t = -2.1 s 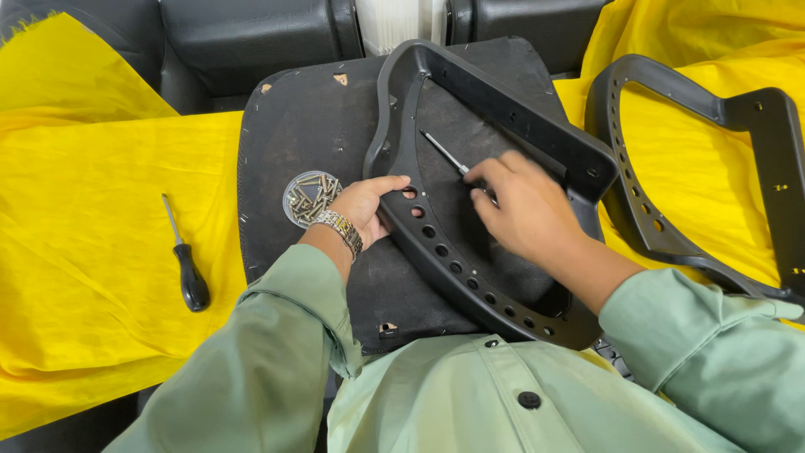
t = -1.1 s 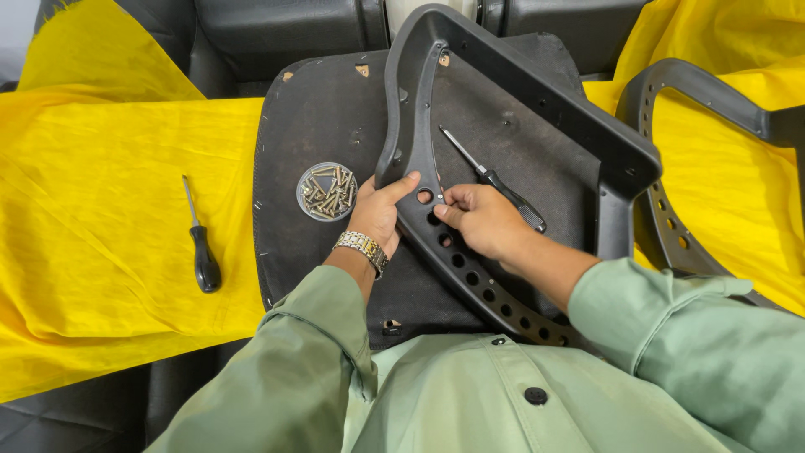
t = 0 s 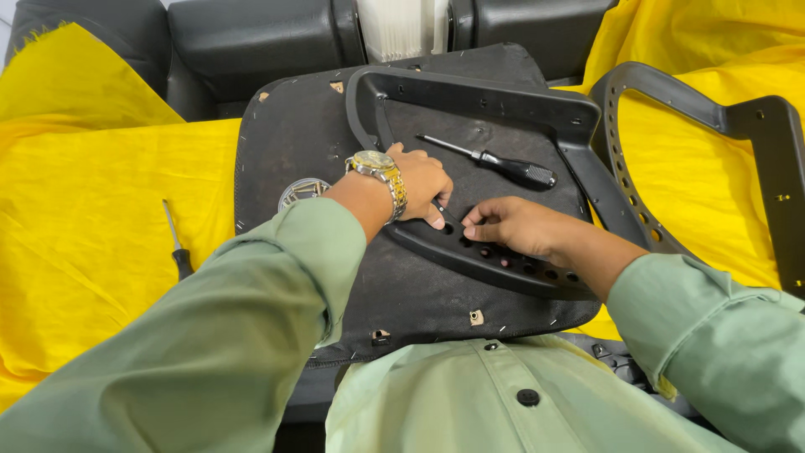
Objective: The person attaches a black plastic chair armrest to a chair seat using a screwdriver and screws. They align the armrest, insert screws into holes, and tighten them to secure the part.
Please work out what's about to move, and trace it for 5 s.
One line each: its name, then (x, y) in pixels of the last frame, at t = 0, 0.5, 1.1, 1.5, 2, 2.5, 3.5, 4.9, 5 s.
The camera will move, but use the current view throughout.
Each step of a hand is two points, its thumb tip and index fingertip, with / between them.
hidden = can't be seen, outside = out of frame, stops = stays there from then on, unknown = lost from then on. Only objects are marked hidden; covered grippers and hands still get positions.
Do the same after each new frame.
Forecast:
black-handled screwdriver: (491, 160) (491, 160) (512, 135) (512, 158) (474, 172) (451, 180) (441, 193) (463, 154) (461, 152)
right hand: (463, 233)/(459, 233) (473, 225)/(480, 221) (553, 135)/(559, 117) (562, 134)/(555, 121) (513, 159)/(508, 139) (491, 170)/(491, 144) (470, 167)/(494, 154) (436, 197)/(442, 146) (435, 197)/(441, 146)

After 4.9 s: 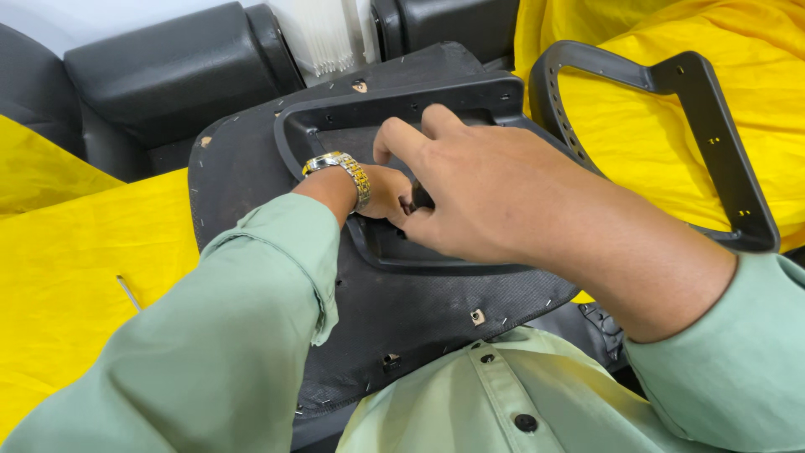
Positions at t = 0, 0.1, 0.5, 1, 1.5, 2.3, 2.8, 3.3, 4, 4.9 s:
black plastic armrest: (421, 252) (429, 251) (436, 245) (435, 243) (431, 235) (481, 244) (486, 240) (450, 261) (417, 262) (417, 262)
black-handled screwdriver: (423, 196) (423, 198) (448, 175) (491, 120) (496, 150) (450, 172) (447, 172) (441, 187) stops
left hand: (403, 228)/(404, 219) (407, 228)/(405, 216) (407, 228)/(407, 221) (415, 220)/(413, 217) (413, 214)/(407, 209) (477, 225)/(446, 224) (471, 229)/(451, 215) (243, 208)/(232, 208) (254, 226)/(248, 229) (253, 231)/(244, 236)
right hand: (400, 216)/(396, 162) (399, 217)/(395, 163) (429, 178)/(441, 123) (512, 94)/(523, 66) (527, 184)/(525, 149) (476, 196)/(490, 169) (478, 205)/(474, 165) (427, 215)/(420, 193) (418, 253)/(405, 240) (419, 255)/(405, 241)

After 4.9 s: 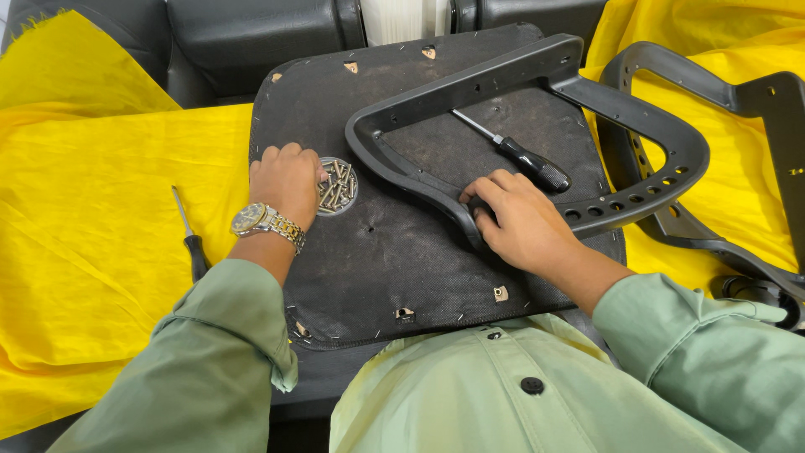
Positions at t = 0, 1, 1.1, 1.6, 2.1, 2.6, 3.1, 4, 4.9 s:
black plastic armrest: (475, 221) (505, 228) (503, 227) (506, 230) (507, 235) (512, 241) (507, 242) (501, 246) (499, 249)
left hand: (325, 171)/(317, 175) (476, 148)/(467, 151) (475, 143)/(465, 147) (461, 160)/(449, 163) (432, 163)/(425, 169) (437, 187)/(429, 179) (442, 184)/(436, 182) (430, 184)/(428, 184) (420, 185)/(426, 182)
right hand: (479, 216)/(468, 200) (478, 167)/(479, 170) (475, 163)/(480, 167) (476, 165)/(483, 172) (480, 192)/(487, 190) (478, 181)/(484, 185) (467, 193)/(473, 196) (445, 182)/(447, 180) (442, 184)/(431, 177)

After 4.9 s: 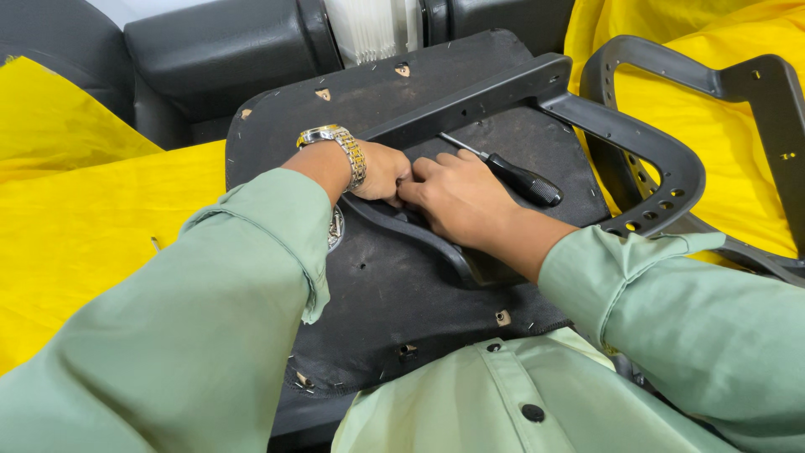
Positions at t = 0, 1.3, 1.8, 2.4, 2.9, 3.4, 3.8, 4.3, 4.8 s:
black plastic armrest: (485, 264) (486, 260) (491, 257) (491, 259) (490, 260) (494, 251) (492, 253) (504, 247) (505, 250)
left hand: (399, 205)/(405, 200) (397, 202)/(403, 198) (398, 203)/(404, 200) (322, 86)/(312, 78) (287, 109)/(368, 149) (290, 103)/(360, 137) (296, 104)/(362, 143) (298, 107)/(363, 146) (302, 110)/(363, 148)
right hand: (420, 206)/(408, 199) (406, 201)/(406, 194) (419, 197)/(419, 196) (432, 175)/(430, 182) (430, 163)/(429, 170) (415, 172)/(414, 177) (414, 191)/(414, 183) (409, 188)/(410, 186) (406, 191)/(416, 202)

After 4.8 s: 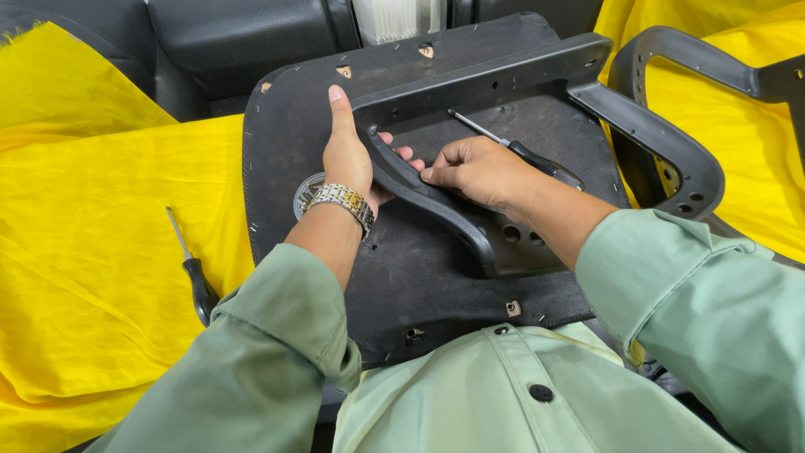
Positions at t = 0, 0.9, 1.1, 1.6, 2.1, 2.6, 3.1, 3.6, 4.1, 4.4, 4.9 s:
black-handled screwdriver: (518, 150) (518, 150) (518, 150) (511, 155) (493, 83) (450, 36) (408, 83) (392, 93) (390, 112) (392, 115) (382, 115)
left hand: (324, 87)/(383, 130) (324, 96)/(384, 136) (324, 94)/(383, 135) (332, 101)/(376, 138) (381, 133)/(372, 131) (394, 161)/(376, 139) (378, 149)/(375, 144) (397, 150)/(375, 141) (401, 145)/(365, 136) (400, 146)/(371, 135) (397, 148)/(374, 137)
right hand: (424, 176)/(434, 188) (423, 177)/(429, 187) (433, 177)/(438, 191) (534, 195)/(534, 153) (517, 63)/(522, 17) (455, 20)/outside (404, 62)/(396, 5) (395, 73)/(383, 15) (391, 96)/(377, 40) (391, 100)/(381, 47) (372, 123)/(363, 75)

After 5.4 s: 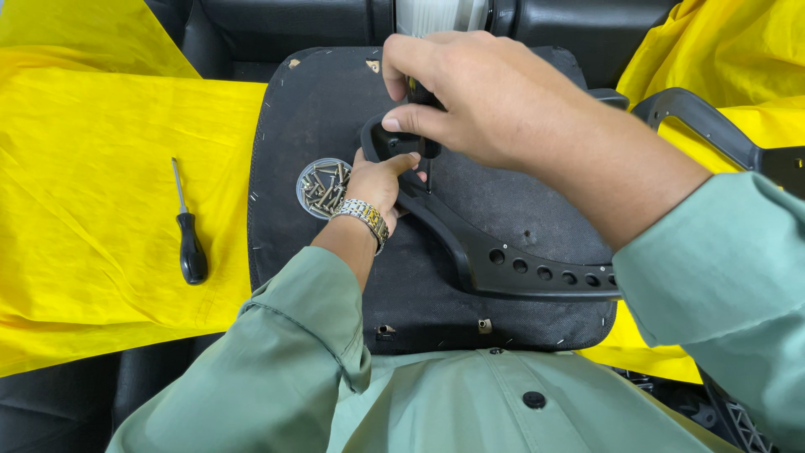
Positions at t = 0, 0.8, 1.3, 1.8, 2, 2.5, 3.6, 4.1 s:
black-handled screwdriver: (428, 126) (427, 123) (427, 152) (421, 125) (419, 119) (429, 165) (408, 134) (423, 130)
right hand: (397, 126)/(411, 88) (392, 111)/(428, 88) (397, 115)/(413, 95) (393, 132)/(407, 114) (394, 126)/(404, 93) (394, 126)/(410, 106) (402, 159)/(409, 115) (420, 160)/(420, 118)

